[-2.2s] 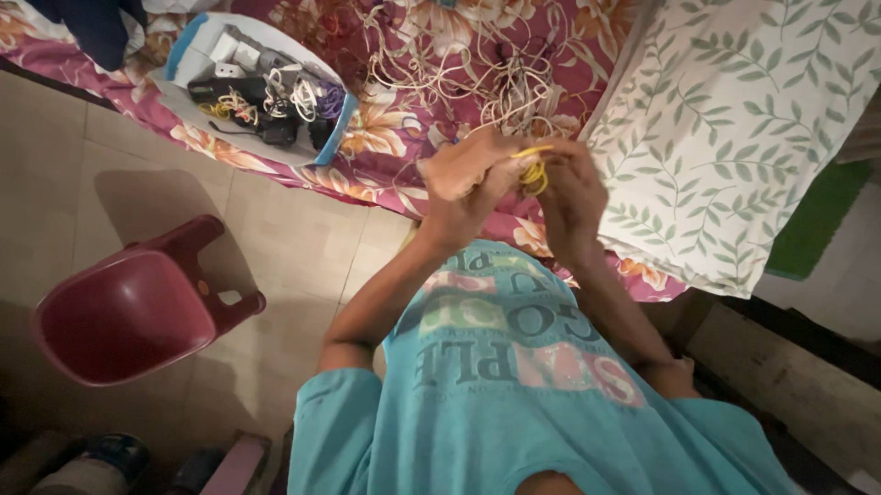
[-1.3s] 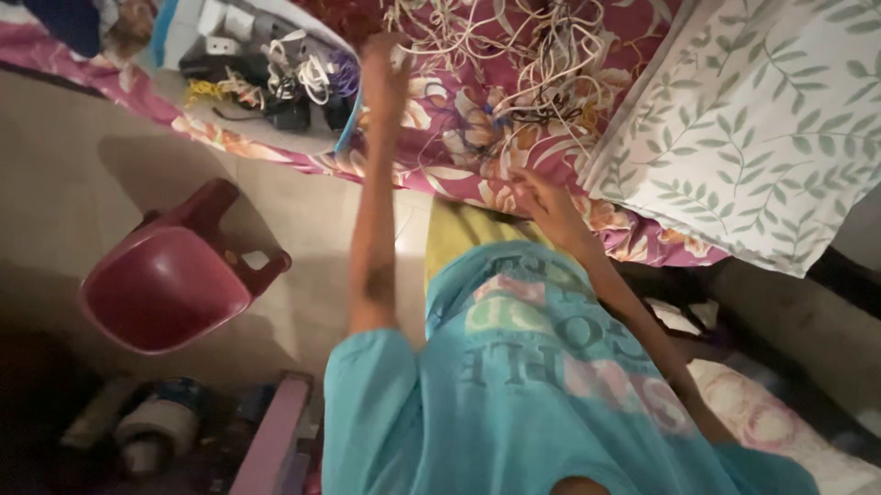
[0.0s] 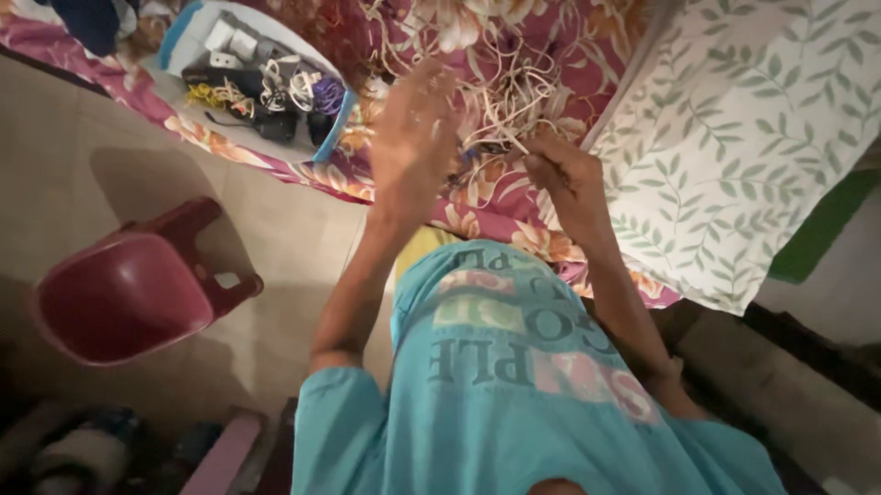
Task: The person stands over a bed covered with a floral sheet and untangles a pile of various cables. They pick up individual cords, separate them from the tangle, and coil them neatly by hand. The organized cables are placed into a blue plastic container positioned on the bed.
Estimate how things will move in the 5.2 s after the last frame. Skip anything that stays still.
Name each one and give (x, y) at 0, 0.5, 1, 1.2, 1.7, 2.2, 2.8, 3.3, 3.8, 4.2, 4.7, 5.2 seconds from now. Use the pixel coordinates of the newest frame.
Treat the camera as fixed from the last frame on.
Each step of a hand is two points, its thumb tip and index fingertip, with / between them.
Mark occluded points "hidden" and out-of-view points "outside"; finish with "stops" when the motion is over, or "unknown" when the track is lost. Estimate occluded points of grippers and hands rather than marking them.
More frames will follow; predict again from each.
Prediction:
white charging cable: (496, 127) (580, 159) (641, 212) (667, 158) (729, 146) (618, 196) (673, 162) (659, 171) (618, 174) (570, 151) (485, 127) (283, 59)
thick cream USB cable: hidden hidden hidden hidden hidden hidden hidden hidden hidden hidden (533, 100) (535, 75)
left hand: (462, 111)/(463, 88) (553, 176)/(565, 154) (580, 177)/(590, 160) (576, 214)/(604, 193) (582, 187)/(589, 175) (552, 210)/(573, 200) (596, 207)/(601, 191) (610, 173)/(607, 134) (588, 179)/(586, 145) (566, 198)/(539, 131) (479, 129)/(472, 106) (272, 82)/(243, 71)
right hand: (530, 158)/(518, 154) (581, 166)/(559, 169) (666, 189)/(651, 178) (692, 131)/(682, 130) (667, 155)/(663, 156) (631, 183)/(621, 182) (645, 154)/(637, 127) (629, 156)/(628, 138) (589, 172)/(582, 162) (554, 174)/(550, 146) (491, 151)/(484, 132) (509, 102)/(502, 90)

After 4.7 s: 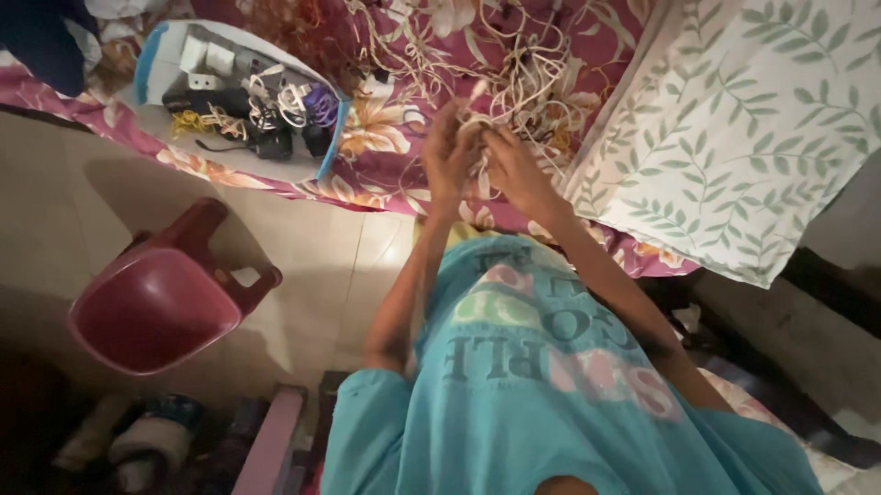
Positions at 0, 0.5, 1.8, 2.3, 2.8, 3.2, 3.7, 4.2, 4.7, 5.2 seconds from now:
white charging cable: (476, 138) (261, 65) (288, 81) stops
thick cream USB cable: (530, 89) (531, 60) (581, 65) (719, 123) (706, 140) (745, 143) (638, 154) (672, 150) (618, 181) (646, 139)
left hand: (475, 125)/(466, 99) (256, 88)/(224, 78) (585, 56)/(589, 40) (604, 152)/(618, 121) (569, 132)/(567, 121) (596, 165)/(612, 106) (612, 175)/(622, 161) (599, 160)/(622, 119) (610, 169)/(602, 158) (608, 183)/(625, 171)
right hand: (489, 148)/(480, 128) (506, 90)/(497, 77) (576, 77)/(565, 50) (747, 126)/(706, 130) (852, 125)/(806, 149) (817, 144)/(740, 124) (627, 176)/(618, 151) (735, 168)/(731, 156) (619, 178)/(624, 172) (650, 133)/(655, 120)

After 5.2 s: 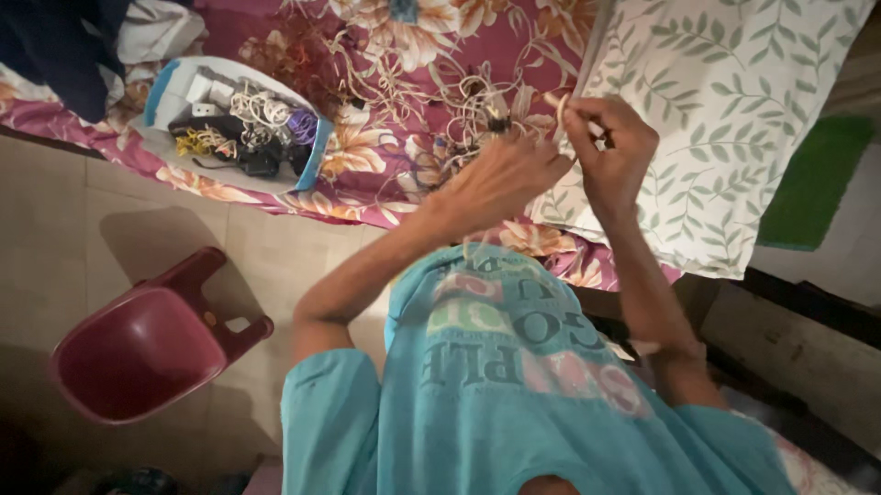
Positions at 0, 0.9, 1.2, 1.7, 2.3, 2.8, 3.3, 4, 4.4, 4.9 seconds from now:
thick cream USB cable: (562, 121) (625, 98) (621, 82) (618, 136) (554, 124) (599, 103) (613, 105) (580, 154) (573, 181) (578, 179)
left hand: (542, 171)/(554, 159) (535, 155)/(548, 128) (505, 192)/(524, 157) (510, 182)/(533, 146) (500, 202)/(523, 173) (518, 186)/(533, 151) (515, 182)/(530, 159) (531, 175)/(551, 141) (543, 172)/(568, 150) (569, 193)/(578, 171)
right hand: (570, 122)/(572, 110) (627, 91)/(622, 88) (618, 78)/(613, 70) (616, 141)/(605, 145) (563, 138)/(558, 144) (613, 106)/(597, 101) (591, 129)/(580, 133) (593, 147)/(571, 150) (584, 163)/(572, 173) (641, 191)/(581, 164)

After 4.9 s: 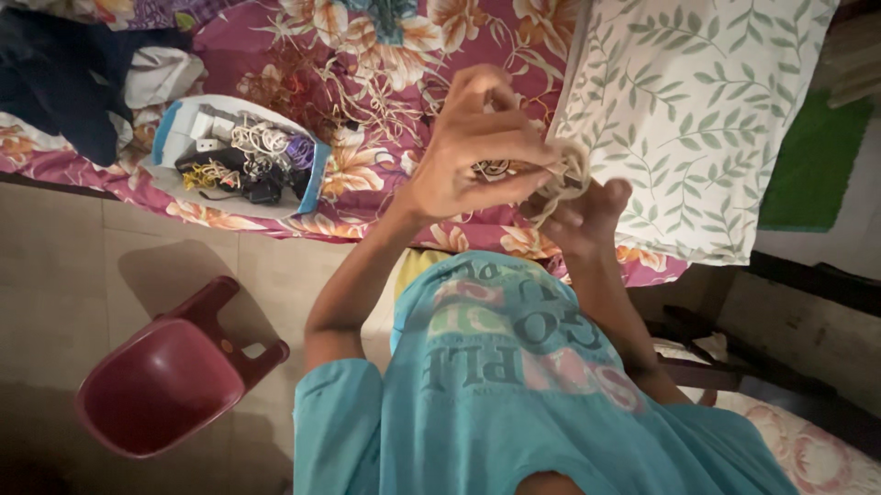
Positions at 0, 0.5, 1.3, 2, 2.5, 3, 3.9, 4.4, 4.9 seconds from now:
thick cream USB cable: (564, 172) (589, 163) (610, 154) (289, 193) (226, 129) stops
long grey-white cable: hidden hidden hidden (457, 122) (457, 122) (456, 89) (527, 96) (636, 86) (622, 112)
thin white cable with dark plug: hidden hidden hidden hidden (481, 176) (481, 176) (499, 181) (516, 186) (527, 195)
left hand: (546, 181)/(551, 158) (570, 185)/(603, 164) (605, 184)/(616, 152) (271, 196)/(260, 191) (380, 127)/(375, 112) (443, 64)/(438, 54) (523, 121)/(532, 82) (540, 157)/(540, 140) (547, 153)/(555, 136)
right hand: (625, 178)/(564, 157) (637, 169)/(585, 156) (614, 186)/(596, 126) (486, 196)/(465, 201) (538, 209)/(522, 203) (566, 183)/(550, 179) (551, 127)/(531, 102) (689, 50)/(659, 76) (613, 113)/(596, 135)

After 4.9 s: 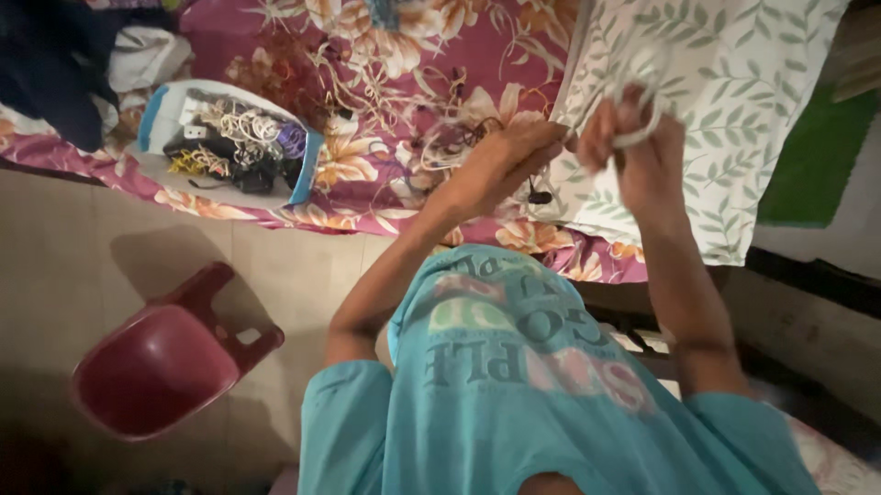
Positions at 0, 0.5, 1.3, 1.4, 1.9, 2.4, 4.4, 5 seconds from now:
long grey-white cable: (636, 113) (688, 92) (641, 106) (649, 113) (687, 103) (793, 84) (674, 166) (604, 184)
thin white cable with dark plug: (530, 193) (545, 181) (554, 142) (553, 122) (522, 122) (452, 102) (354, 99) (354, 99)
left hand: (553, 152)/(561, 134) (514, 149)/(526, 125) (551, 143)/(552, 121) (549, 125)/(550, 105) (539, 168)/(536, 131) (360, 121)/(364, 84) (501, 139)/(484, 139) (529, 162)/(529, 144)
right hand: (623, 111)/(604, 133) (701, 89)/(674, 127) (646, 110)/(622, 143) (640, 124)/(621, 157) (666, 109)/(647, 134) (813, 90)/(802, 74) (654, 163)/(653, 166) (604, 183)/(589, 199)

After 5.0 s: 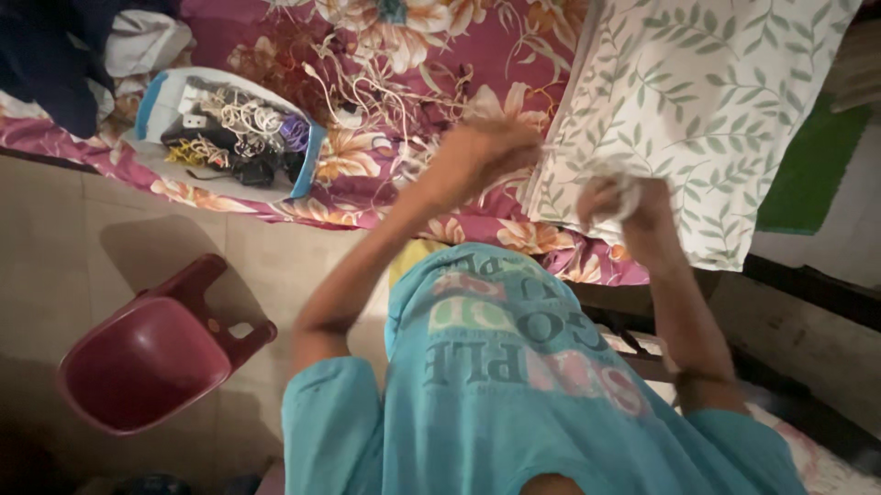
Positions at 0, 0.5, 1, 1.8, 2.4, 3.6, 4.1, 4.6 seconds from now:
long grey-white cable: (614, 190) (535, 201) (537, 199) (543, 196) (626, 167) (687, 131) (704, 100) (710, 113)
left hand: (534, 162)/(536, 144) (515, 199)/(529, 171) (513, 181)/(530, 156) (418, 90)/(407, 64) (516, 201)/(533, 181) (519, 176)/(524, 165) (557, 174)/(553, 163) (540, 176)/(536, 165)
right hand: (610, 186)/(593, 201) (558, 217)/(548, 215) (544, 224)/(533, 223) (558, 207)/(546, 187) (630, 168)/(607, 193) (642, 124)/(612, 152) (658, 111)/(638, 103) (621, 114)/(608, 109)

